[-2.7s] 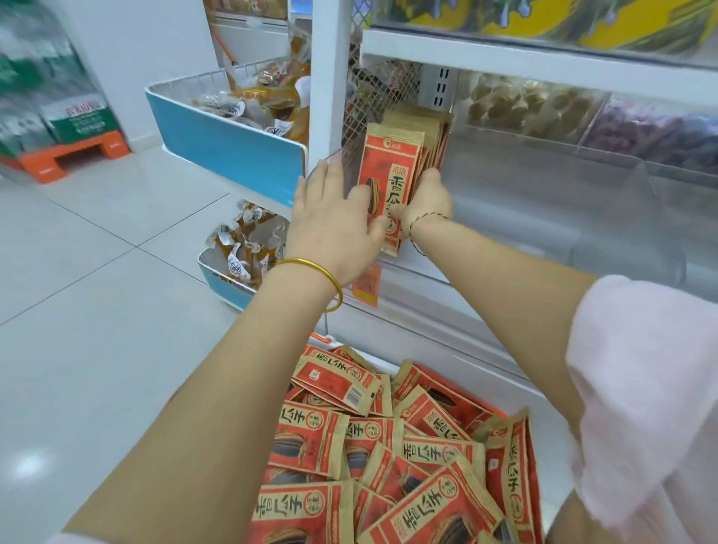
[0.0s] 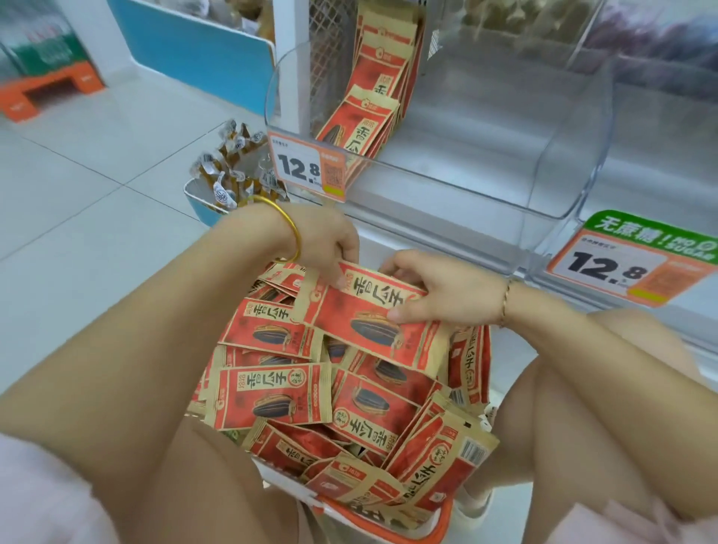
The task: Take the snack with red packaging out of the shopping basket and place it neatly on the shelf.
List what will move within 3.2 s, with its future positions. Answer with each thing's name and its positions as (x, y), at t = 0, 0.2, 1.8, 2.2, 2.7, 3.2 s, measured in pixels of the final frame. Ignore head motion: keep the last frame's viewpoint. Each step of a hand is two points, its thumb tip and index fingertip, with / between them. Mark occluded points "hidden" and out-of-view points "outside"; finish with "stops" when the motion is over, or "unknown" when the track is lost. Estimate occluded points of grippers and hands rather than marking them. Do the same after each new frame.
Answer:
red sunflower seed packet: (376, 320) (377, 232) (340, 102) (341, 107) (338, 121) (338, 121)
stack of red sunflower seed packets: (387, 374) (387, 374) (387, 374) (387, 374) (387, 374) (384, 353)
left hand: (348, 284)/(354, 274) (355, 161)/(367, 132) (323, 114)/(320, 111) (327, 114)/(334, 111) (355, 311)/(340, 312) (361, 310)/(363, 285)
right hand: (381, 314)/(379, 286) (373, 234)/(377, 228) (345, 144)/(350, 142) (349, 133)/(353, 126) (390, 359)/(397, 345) (372, 354)/(376, 326)

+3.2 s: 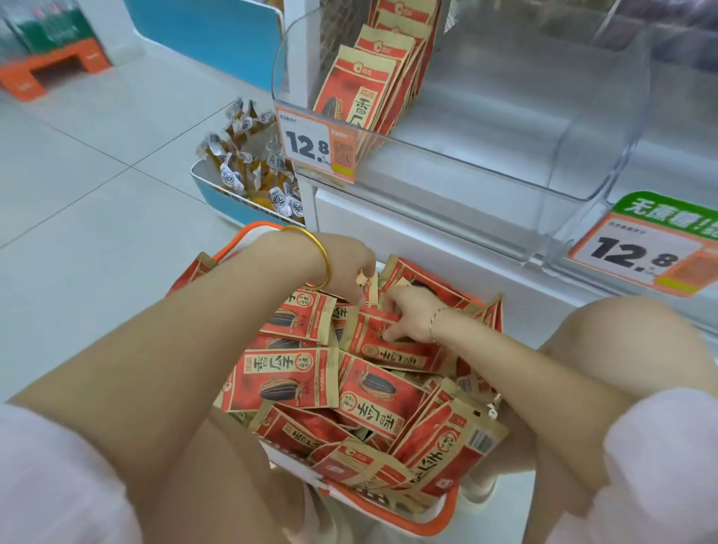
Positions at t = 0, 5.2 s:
stack of red sunflower seed packets: (393, 340) (352, 143)
left hand: (370, 296)/(372, 270) (303, 120)/(312, 129)
right hand: (380, 340)/(384, 313) (471, 95)/(394, 133)

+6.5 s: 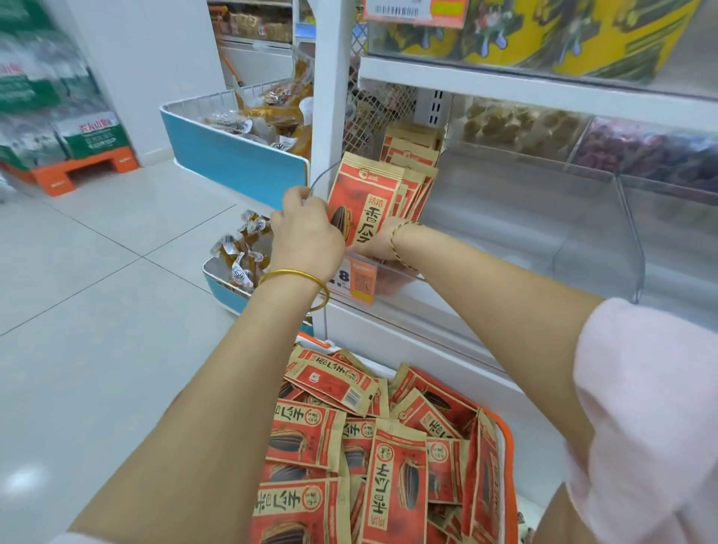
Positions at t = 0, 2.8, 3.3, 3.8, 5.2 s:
red sunflower seed packet: (395, 485) (391, 497) (394, 468) (364, 359) (355, 216)
right hand: (347, 242)/(368, 237) (393, 500)/(398, 433) (396, 442)/(410, 415) (408, 390)/(419, 370) (350, 248)/(359, 248)

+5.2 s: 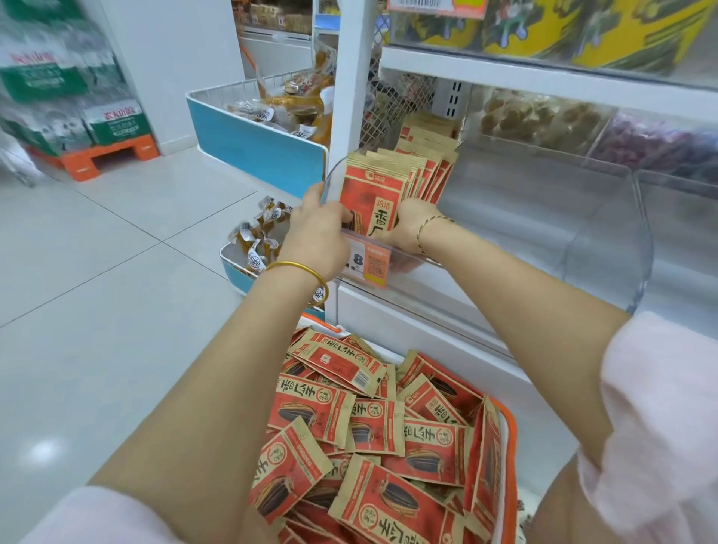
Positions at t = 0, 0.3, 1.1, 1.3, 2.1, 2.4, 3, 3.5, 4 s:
red sunflower seed packet: (370, 204) (370, 205) (360, 194) (360, 194) (360, 194) hidden hidden hidden hidden
red sunflower seed packet: (482, 466) (482, 466) (457, 461) (446, 436) (399, 241) (410, 136) (384, 186) (362, 198) (367, 212)
left hand: (329, 231)/(345, 211) (350, 224)/(364, 202) (430, 381)/(423, 376) (429, 408)/(424, 388) (347, 247)/(357, 256) (355, 182)/(358, 161) (394, 166)/(374, 127) (352, 191)/(357, 135) (341, 194)/(352, 139)
right hand: (365, 233)/(373, 233) (416, 212)/(423, 216) (465, 446)/(461, 427) (445, 418)/(443, 403) (407, 252)/(411, 253) (411, 169)/(425, 150) (384, 197)/(385, 214) (406, 196)/(431, 184) (413, 171)/(395, 206)

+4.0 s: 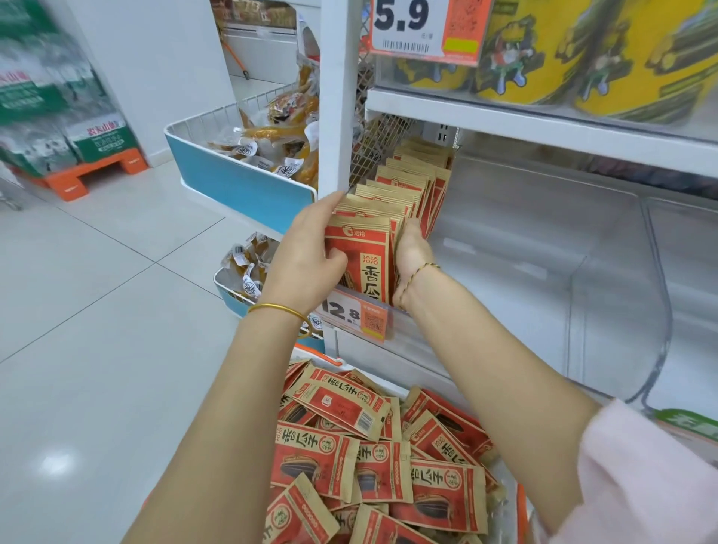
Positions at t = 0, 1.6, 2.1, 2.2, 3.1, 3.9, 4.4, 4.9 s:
red sunflower seed packet: (361, 258) (348, 248) (348, 248) (348, 248) hidden hidden hidden hidden
red sunflower seed packet: (297, 516) (297, 516) (307, 502) (309, 498) (422, 214) (376, 238) (356, 244) (360, 253)
right hand: (407, 210)/(391, 239) (379, 462)/(372, 446) (387, 476)/(374, 464) (396, 482)/(375, 475) (414, 243)/(432, 233) (380, 257)/(394, 236) (364, 263)/(379, 253) (372, 279)/(387, 273)

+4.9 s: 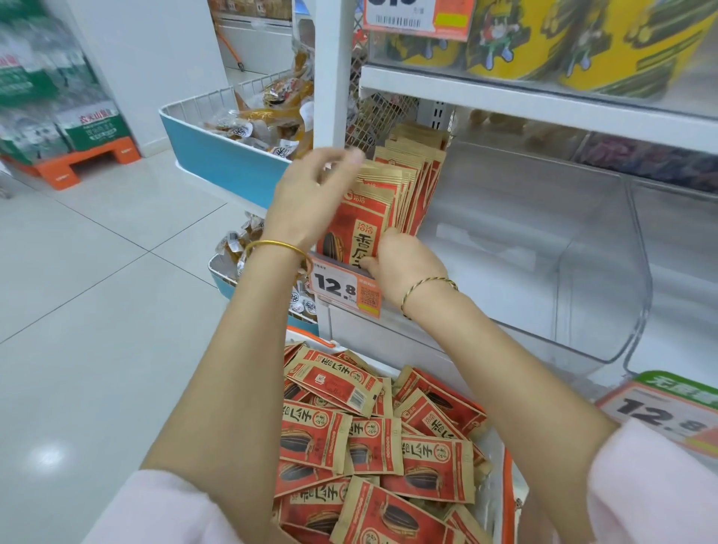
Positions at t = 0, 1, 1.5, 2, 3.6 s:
left hand: (354, 145)/(354, 155) (328, 166)/(317, 170) (319, 168)/(325, 185) (331, 178)/(333, 179) (402, 434)/(399, 409)
right hand: (365, 254)/(379, 249) (427, 182)/(423, 204) (395, 199)/(369, 217) (393, 239)/(386, 241) (436, 464)/(445, 449)

